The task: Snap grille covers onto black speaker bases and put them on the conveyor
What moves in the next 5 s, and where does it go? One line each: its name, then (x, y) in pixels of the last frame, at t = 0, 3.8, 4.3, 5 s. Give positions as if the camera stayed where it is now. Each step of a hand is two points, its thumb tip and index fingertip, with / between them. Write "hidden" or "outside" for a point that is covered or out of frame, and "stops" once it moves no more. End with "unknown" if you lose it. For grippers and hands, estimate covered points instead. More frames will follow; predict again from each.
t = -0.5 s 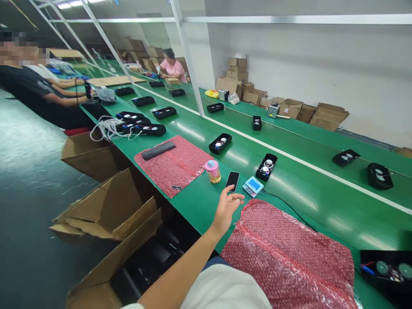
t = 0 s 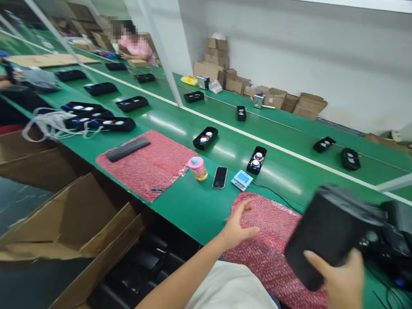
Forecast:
black speaker with grille cover: (332, 236) hidden hidden (333, 293)

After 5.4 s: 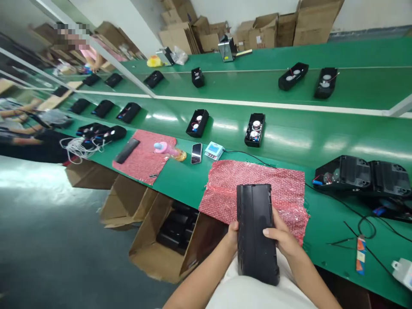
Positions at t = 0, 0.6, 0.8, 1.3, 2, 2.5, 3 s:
black speaker with grille cover: (257, 233) (267, 196) (280, 150) (295, 136) (314, 132) (307, 146) (307, 146)
black speaker with grille cover: outside outside outside outside outside (265, 167) (186, 228)
left hand: (239, 224)/(261, 220) (258, 186)/(269, 188) (285, 144)/(280, 139) (305, 128)/(292, 127) (317, 135)/(313, 129) (258, 183)/(281, 166) unknown
right hand: (263, 233)/(262, 201) (301, 213)/(307, 185) outside outside outside (288, 199)/(296, 167) (161, 256)/(195, 195)

